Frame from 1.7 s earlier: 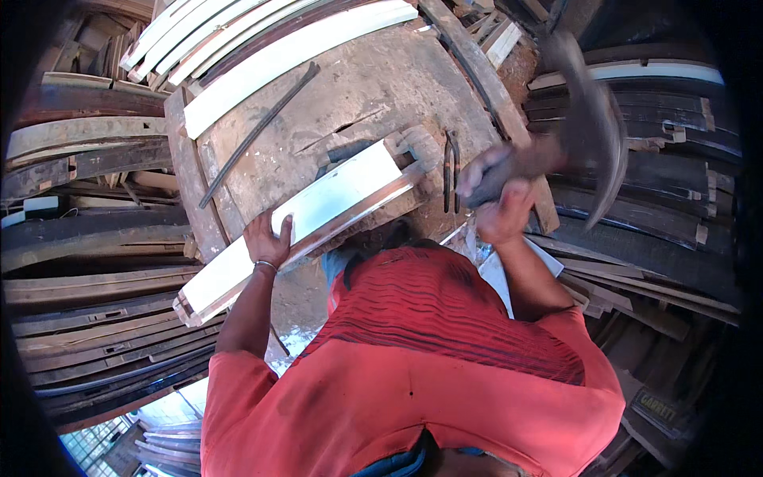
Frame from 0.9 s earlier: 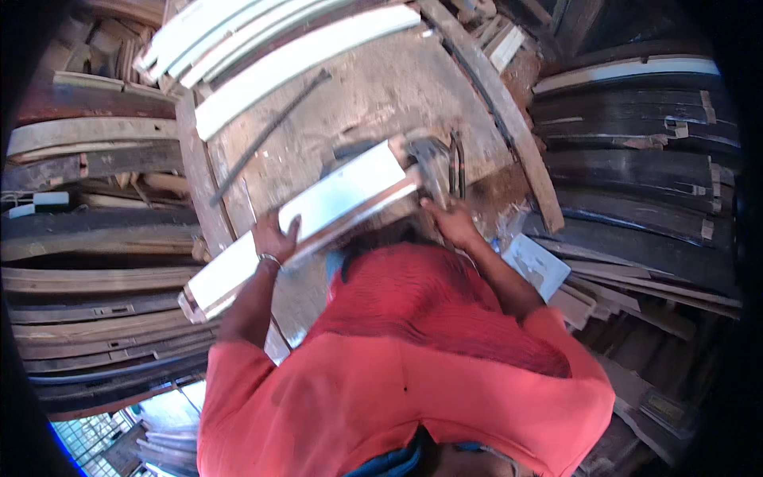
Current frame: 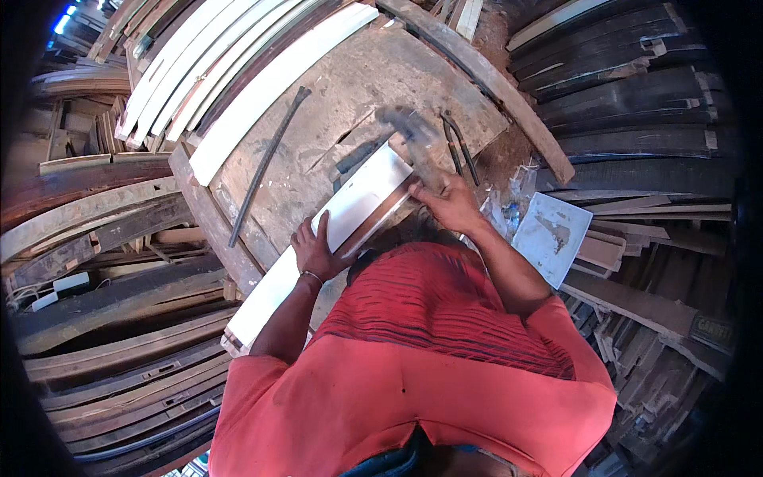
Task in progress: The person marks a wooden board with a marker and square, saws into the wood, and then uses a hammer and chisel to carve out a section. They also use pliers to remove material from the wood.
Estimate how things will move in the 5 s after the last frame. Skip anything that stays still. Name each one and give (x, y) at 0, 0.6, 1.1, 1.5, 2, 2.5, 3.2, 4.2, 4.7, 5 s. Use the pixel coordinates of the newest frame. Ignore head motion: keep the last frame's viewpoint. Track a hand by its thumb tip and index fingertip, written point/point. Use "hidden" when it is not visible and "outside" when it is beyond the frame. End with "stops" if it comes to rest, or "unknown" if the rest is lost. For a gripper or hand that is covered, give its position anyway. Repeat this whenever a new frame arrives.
claw hammer with wooden handle: (420, 153) (461, 154) (461, 149) (433, 175) (442, 169) (435, 170) (437, 177) (353, 210) (245, 318) (213, 312)
white painted board with square holes: (322, 241) (325, 240) (324, 238) (323, 235) (323, 235) (325, 236) (327, 240) (304, 281) (289, 279) (290, 284)
left hand: (353, 257)/(326, 213) (352, 256)/(324, 214) (352, 258)/(322, 215) (348, 257)/(318, 214) (350, 252)/(318, 212) (347, 259)/(318, 219) (354, 260)/(329, 215) (334, 280)/(307, 270) (226, 348)/(230, 344) (231, 332)/(241, 327)
right hand: (414, 191)/(419, 183) (430, 190)/(438, 201) (436, 187)/(439, 190) (419, 208)/(425, 214) (432, 194)/(436, 202) (427, 203)/(434, 211) (434, 204)/(442, 209) (375, 235)/(376, 222) (257, 324)/(264, 307) (236, 339)/(239, 324)

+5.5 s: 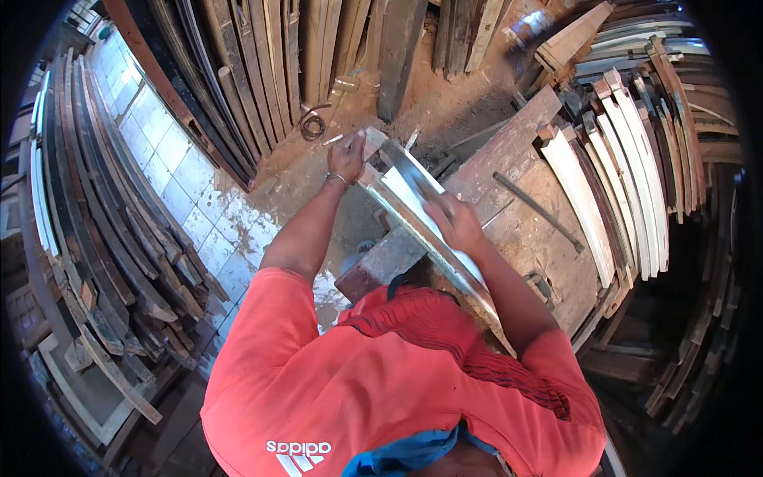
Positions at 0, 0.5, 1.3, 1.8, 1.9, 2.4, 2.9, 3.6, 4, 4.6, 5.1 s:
claw hammer with wooden handle: (412, 181) (434, 160) (418, 160) (434, 174) (455, 182) (559, 301) (560, 339) stops
white painted board with square holes: (439, 236) (444, 228) (439, 222) (452, 235) (456, 241) (474, 263) (485, 273) (522, 248) (509, 259) (497, 274) (498, 278)
long black pliers: (543, 369) (543, 369) (543, 369) (543, 369) (543, 369) (543, 369) (543, 369) (543, 369) (543, 369) (532, 357) (550, 380)
left hand: (361, 135)/(361, 142) (364, 131)/(364, 137) (358, 136)/(357, 137) (352, 134)/(353, 135) (357, 134)/(348, 128) (459, 285)/(492, 262) (451, 269)/(489, 262) (512, 239)/(517, 200) (503, 246)/(493, 223) (494, 258)/(491, 234) (484, 271)/(499, 241)
right hand: (433, 205)/(442, 205) (439, 183)/(445, 198) (424, 171)/(430, 201) (439, 191)/(432, 215) (458, 206)/(450, 223) (549, 308)/(542, 315) (556, 353)/(558, 359) (521, 312)/(533, 318) (512, 337)/(525, 342) (508, 356)/(518, 351) (523, 389)/(524, 378)

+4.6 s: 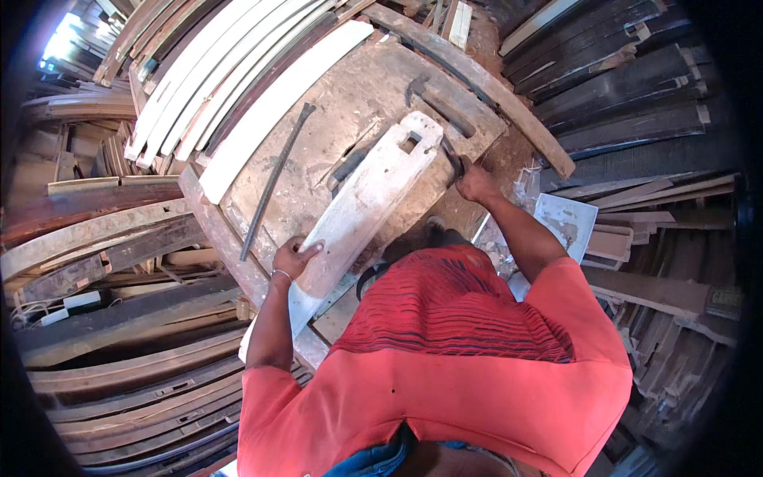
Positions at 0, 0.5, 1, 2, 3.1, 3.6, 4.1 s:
white painted board with square holes: (346, 227) (339, 237) (335, 247) (332, 254) (336, 246) stops
long black pliers: (453, 159) (445, 182) (441, 165) (423, 189) stops
left hand: (319, 247)/(303, 244) (329, 262)/(299, 249) (343, 265)/(304, 248) (330, 257)/(304, 248) (319, 252)/(298, 246) stops
right hand: (463, 177)/(462, 158) (480, 200)/(470, 188) (469, 173)/(474, 177) (435, 218)/(443, 205) (434, 216)/(443, 197) (443, 204)/(444, 208) (434, 220)/(446, 193)

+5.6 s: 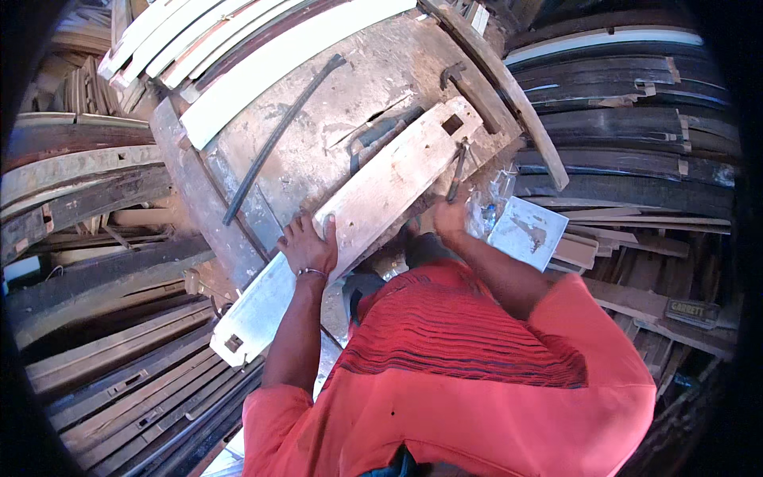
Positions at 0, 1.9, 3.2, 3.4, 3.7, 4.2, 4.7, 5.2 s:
white painted board with square holes: (346, 223) (335, 234) (310, 221) (309, 223) (293, 223) (298, 217) stops
long black pliers: (457, 174) (476, 307) (240, 345) (247, 333) (271, 315) (242, 333) (256, 315) (261, 310)
left hand: (329, 220)/(302, 214) (365, 375)/(363, 373) (232, 330)/(236, 322) (232, 328)/(241, 318) (232, 331)/(239, 323) (231, 330)/(239, 324) (230, 327)/(235, 320) (234, 331)/(242, 324)
right hand: (443, 197)/(452, 181) (471, 316)/(473, 313) (242, 348)/(249, 336) (256, 334)/(259, 322) (290, 309)/(268, 304) (254, 339)/(247, 321) (269, 312)/(252, 308) (282, 308)/(265, 305)

